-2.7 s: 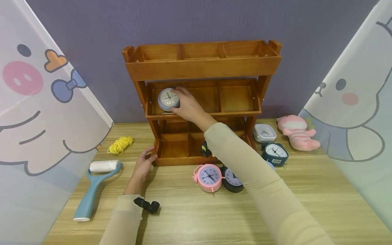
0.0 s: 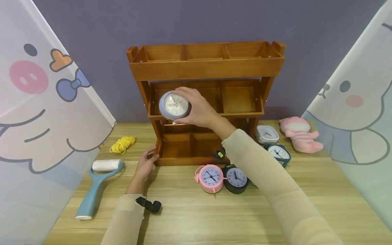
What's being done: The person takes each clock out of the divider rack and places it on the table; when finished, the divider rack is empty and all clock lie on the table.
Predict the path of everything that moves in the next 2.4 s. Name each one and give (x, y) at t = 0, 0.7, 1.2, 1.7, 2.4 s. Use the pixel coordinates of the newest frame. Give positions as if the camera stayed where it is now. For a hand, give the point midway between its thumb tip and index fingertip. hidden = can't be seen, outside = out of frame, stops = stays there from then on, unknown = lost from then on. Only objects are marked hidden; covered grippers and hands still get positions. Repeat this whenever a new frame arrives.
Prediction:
round blue alarm clock with gold stand: (175, 106) (176, 150) (175, 172) (178, 177) (180, 174)
right hand: (171, 107) (174, 154) (171, 177) (174, 181) (175, 179)

